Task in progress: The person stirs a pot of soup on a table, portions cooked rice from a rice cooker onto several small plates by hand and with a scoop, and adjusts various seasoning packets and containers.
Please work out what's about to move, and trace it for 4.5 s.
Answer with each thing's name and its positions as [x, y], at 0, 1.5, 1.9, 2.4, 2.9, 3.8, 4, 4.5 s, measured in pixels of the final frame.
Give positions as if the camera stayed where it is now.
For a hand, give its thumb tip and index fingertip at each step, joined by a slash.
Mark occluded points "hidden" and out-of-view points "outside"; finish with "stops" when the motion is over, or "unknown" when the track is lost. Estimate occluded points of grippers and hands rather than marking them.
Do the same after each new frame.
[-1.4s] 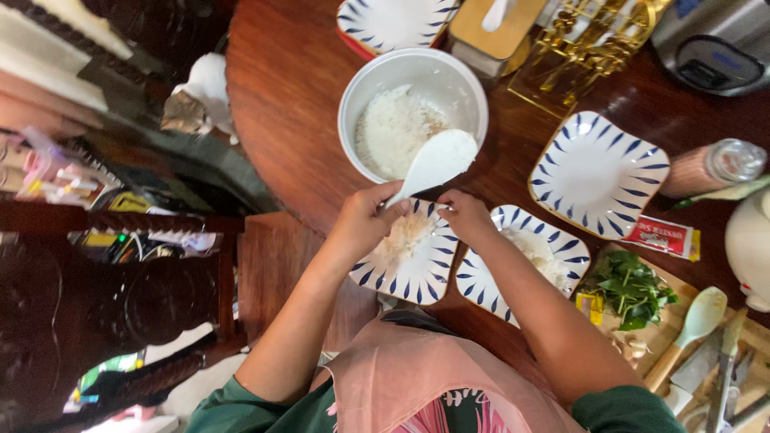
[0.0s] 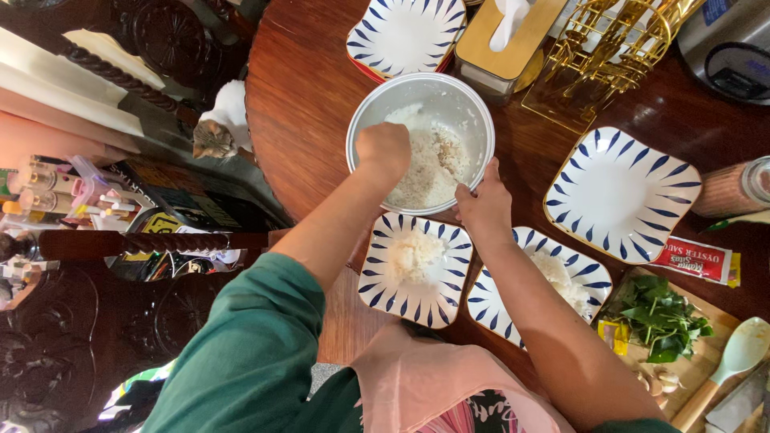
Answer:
white plastic rice paddle: hidden [557, 174] [604, 204] [626, 207] [621, 200] [635, 188] [640, 188] [628, 176]
left hand: [395, 148]/[396, 147] [504, 216]/[561, 179] [568, 214]/[587, 202] [593, 208]/[604, 201] [587, 190]/[607, 184] [616, 179]/[623, 180] [607, 183]/[622, 179] [586, 186]/[599, 164]
right hand: [459, 187]/[482, 158] [585, 241]/[613, 218] [618, 249]/[646, 231] [623, 240]/[643, 223] [627, 241]/[644, 225] [626, 241]/[642, 227] [626, 240]/[643, 227] [620, 237]/[638, 222]

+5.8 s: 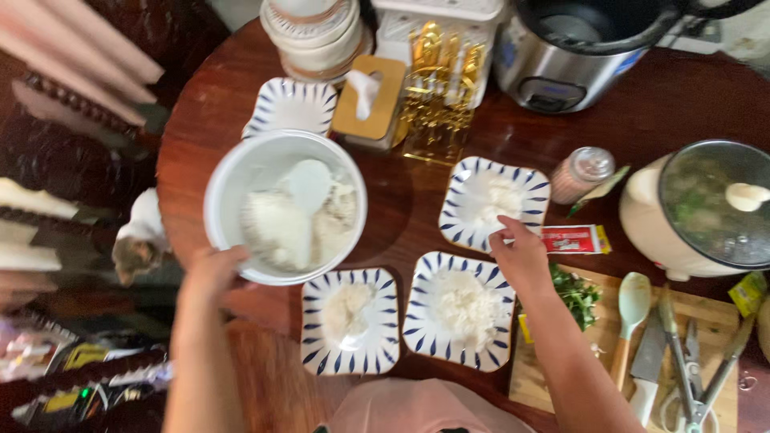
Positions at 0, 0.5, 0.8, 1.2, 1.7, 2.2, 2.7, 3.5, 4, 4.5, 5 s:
white plastic rice paddle: [307, 195] outside outside outside outside hidden hidden hidden hidden hidden hidden
grey rice cooker inner pot: [286, 207] outside outside outside outside hidden hidden hidden hidden hidden hidden
black rice cooker lid: hidden outside outside outside outside outside outside outside outside [583, 12] [583, 12]
left hand: [245, 247]/[250, 250] [399, 12]/[407, 20] outside outside outside [564, 112]/[558, 91] [512, 193]/[516, 182] [505, 245]/[508, 235] [493, 245]/[495, 234] [485, 251]/[489, 239] [491, 264]/[493, 252]
right hand: [494, 238]/[500, 217] [538, 199]/[544, 176] [653, 121]/[668, 95] outside outside [570, 13]/outside [645, 100]/[660, 68] [531, 38]/outside [526, 25]/outside [579, 49]/[600, 12] outside

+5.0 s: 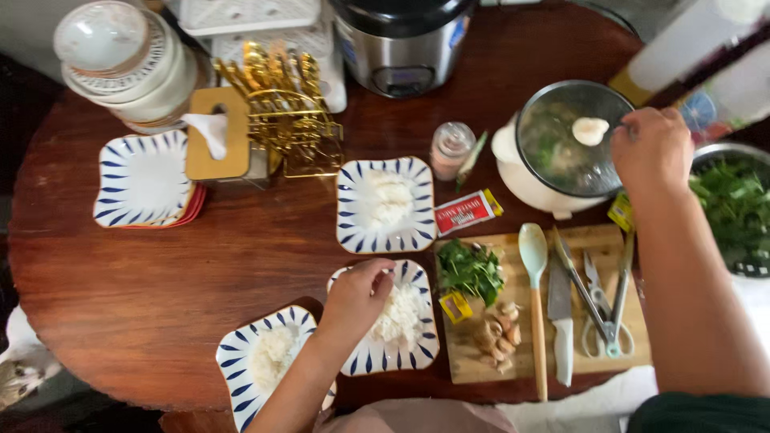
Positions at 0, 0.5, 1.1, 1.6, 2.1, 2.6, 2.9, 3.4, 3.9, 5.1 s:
glass pot lid with white knob: [580, 137] [580, 137] [580, 137] [580, 137] [591, 135] [589, 136] [601, 123] [602, 128] [608, 136] [554, 13]
mint silicone spoon with wooden handle: [535, 281] [535, 281] [535, 281] [535, 281] [535, 281] [535, 281] [535, 281] [535, 281] [535, 281] [514, 286]
left hand: [391, 279]/[391, 265] [425, 286]/[424, 273] [447, 288]/[446, 276] [446, 287]/[445, 275] [435, 290]/[435, 279] [432, 291]/[433, 279] [432, 296]/[432, 284] [463, 327]/[466, 315] [488, 364]/[490, 352] [522, 339]/[507, 311]
right hand: [620, 141]/[622, 136] [556, 217]/[572, 218] [554, 215]/[565, 217] [586, 209]/[600, 207] [600, 134]/[599, 116] [602, 132]/[599, 121] [617, 117]/[615, 110] [623, 128]/[618, 116] [630, 138]/[626, 127] [559, 10]/outside

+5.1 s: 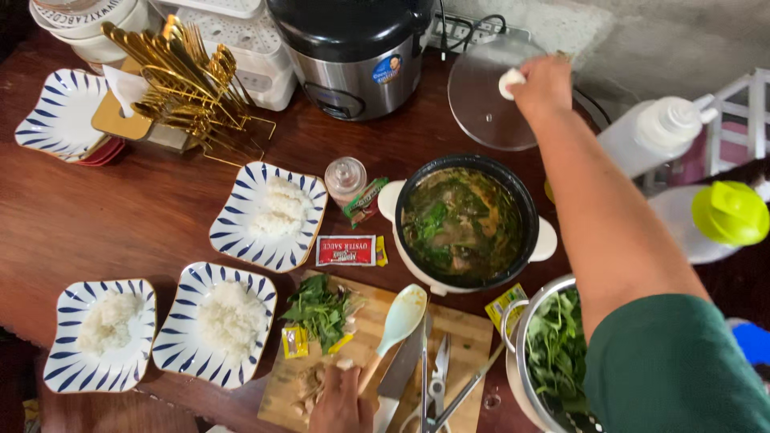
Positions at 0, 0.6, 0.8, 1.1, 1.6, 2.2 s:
glass pot lid with white knob: [505, 90] [493, 129] [496, 129] [499, 136] stops
mint silicone spoon with wooden handle: [385, 344] [377, 338] [379, 316] [400, 226] [479, 203] [449, 179]
left hand: [358, 400]/[356, 367] [353, 395]/[347, 365] [355, 373]/[341, 338] [369, 271]/[375, 242] [453, 216]/[457, 212] [441, 190]/[440, 185]
right hand: [507, 89]/[519, 80] [498, 128]/[505, 116] [503, 123]/[512, 108] [511, 105]/[514, 89] [544, 306]/[546, 283] [504, 372]/[504, 351]

